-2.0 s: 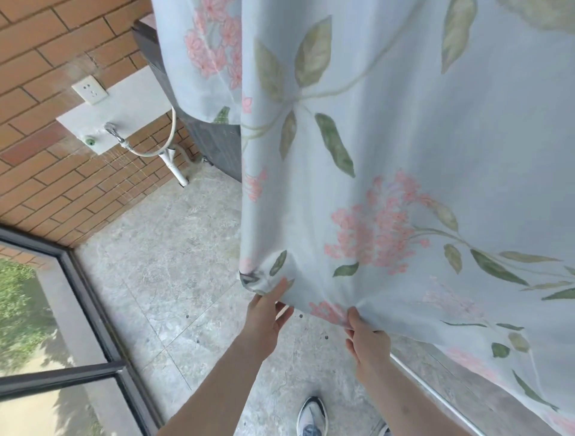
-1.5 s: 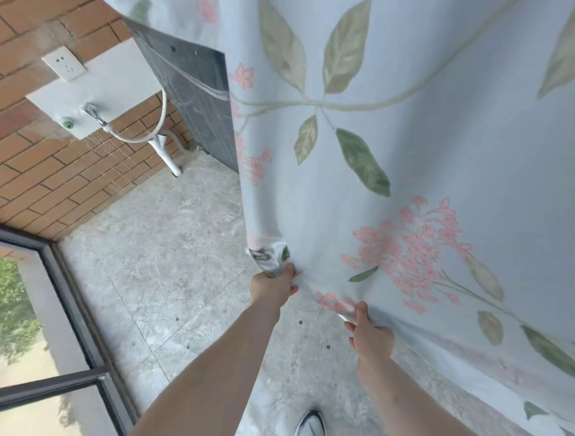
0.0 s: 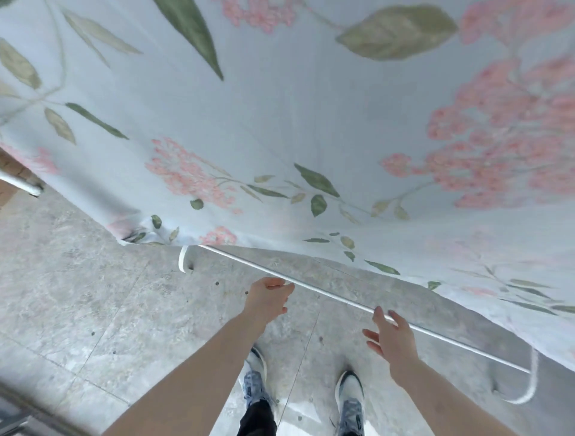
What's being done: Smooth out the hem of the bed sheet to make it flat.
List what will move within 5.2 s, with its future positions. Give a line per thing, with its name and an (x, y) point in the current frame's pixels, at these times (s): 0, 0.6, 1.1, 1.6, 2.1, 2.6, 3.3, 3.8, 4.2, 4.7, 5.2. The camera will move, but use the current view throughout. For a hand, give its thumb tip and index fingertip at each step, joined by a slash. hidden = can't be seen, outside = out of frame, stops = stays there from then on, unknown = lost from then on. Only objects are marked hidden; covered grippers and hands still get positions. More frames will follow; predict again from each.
light blue floral bed sheet: (314, 135) (314, 135) (397, 164) (406, 188) (427, 195) (518, 202) outside outside outside (568, 266) (522, 260)
left hand: (292, 284)/(285, 282) (377, 303)/(364, 296) (378, 297)/(356, 289) (378, 290)/(376, 300) (379, 285)/(375, 297) (463, 356)/(457, 359) outside/(549, 353) outside outside (561, 374)/(541, 384) (528, 360)/(503, 366)
right hand: (375, 307)/(387, 308) (436, 286)/(433, 296) (430, 306)/(426, 314) (426, 326)/(418, 331) (419, 316)/(412, 324) (552, 402)/(552, 395) outside outside outside outside outside

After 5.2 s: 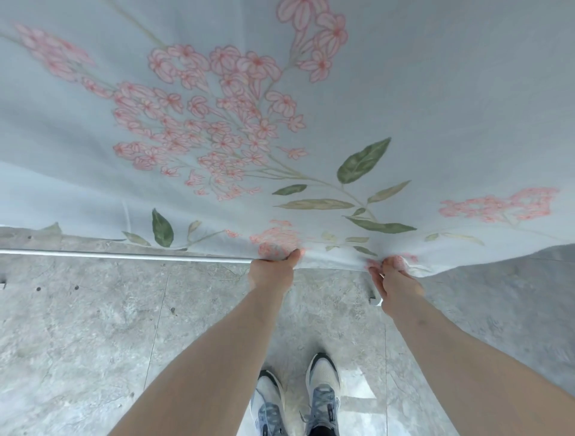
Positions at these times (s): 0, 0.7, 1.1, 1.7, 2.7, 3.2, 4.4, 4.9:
light blue floral bed sheet: (279, 130) (113, 55) (113, 55) (113, 55) outside outside outside outside
left hand: (302, 247)/(287, 265) (116, 378)/(108, 367) outside outside outside outside unknown
right hand: (385, 261)/(385, 258) (226, 311)/(235, 289) (88, 310)/(121, 287) outside outside/(1, 219) outside/(4, 245) unknown

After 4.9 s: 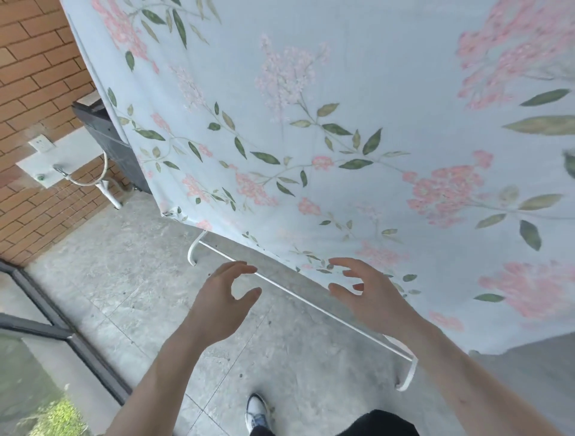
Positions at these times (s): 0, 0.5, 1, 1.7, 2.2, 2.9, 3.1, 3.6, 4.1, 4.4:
light blue floral bed sheet: (350, 139) (350, 139) (350, 139) (350, 139) (350, 139) outside outside outside outside outside
left hand: (258, 288)/(257, 269) (426, 351)/(413, 327) (547, 430)/(524, 396) outside outside outside outside outside outside outside
right hand: (330, 284)/(328, 260) (492, 320)/(476, 295) outside outside outside outside outside outside outside outside

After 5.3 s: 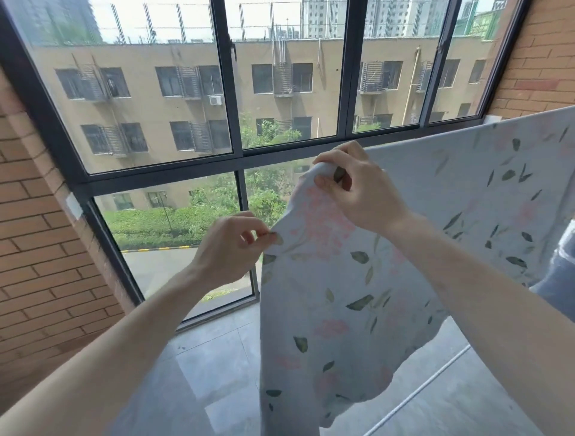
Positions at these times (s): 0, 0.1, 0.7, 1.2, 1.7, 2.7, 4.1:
light blue floral bed sheet: (377, 265) (379, 265) (384, 265) (385, 264) (384, 267) (380, 256) (361, 221)
left hand: (275, 236)/(273, 245) (266, 213)/(268, 221) (288, 220)/(298, 211) (279, 168)/(286, 171) (285, 217)/(287, 226) (258, 230)/(259, 227) (236, 209)/(239, 212)
right hand: (319, 177)/(315, 166) (320, 178)/(316, 166) (323, 172)/(316, 164) (320, 164)/(315, 163) (342, 187)/(341, 155) (310, 134)/(322, 152) (251, 203)/(262, 206)

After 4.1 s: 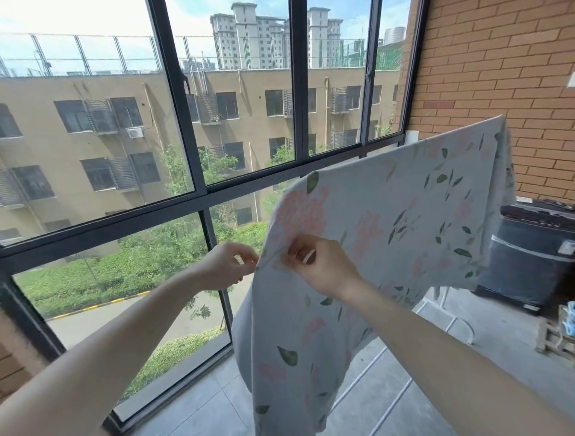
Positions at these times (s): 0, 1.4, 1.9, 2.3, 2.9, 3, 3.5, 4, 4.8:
light blue floral bed sheet: (373, 247) (439, 220) (443, 195) (466, 178) (488, 164) (489, 162) (480, 162) (481, 157) (491, 161)
left hand: (256, 264)/(261, 268) (454, 175)/(437, 143) (466, 156)/(456, 133) (489, 142)/(480, 123) (496, 129)/(490, 121) (496, 128)/(490, 120) (493, 127)/(489, 120) (495, 125)/(491, 122) (494, 127)/(486, 127)
right hand: (282, 256)/(292, 257) (548, 188)/(549, 182) (554, 158)/(555, 153) (572, 140)/(573, 137) (543, 124)/(541, 122) (534, 123)/(532, 121) (505, 124)/(505, 126) (492, 108)/(493, 109) (500, 130)/(498, 132)

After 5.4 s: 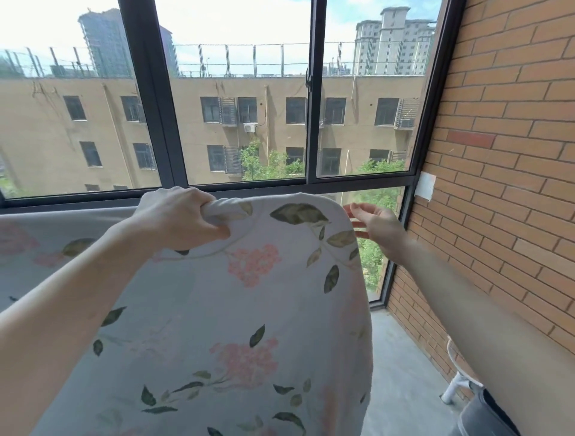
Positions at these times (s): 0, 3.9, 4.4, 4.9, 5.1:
light blue floral bed sheet: (198, 319) (201, 335) (201, 339) (174, 351) (180, 353)
right hand: (348, 208)/(340, 215) (350, 216)/(337, 228) (351, 183)/(346, 193) (354, 211)/(344, 219) (356, 256)/(353, 243)

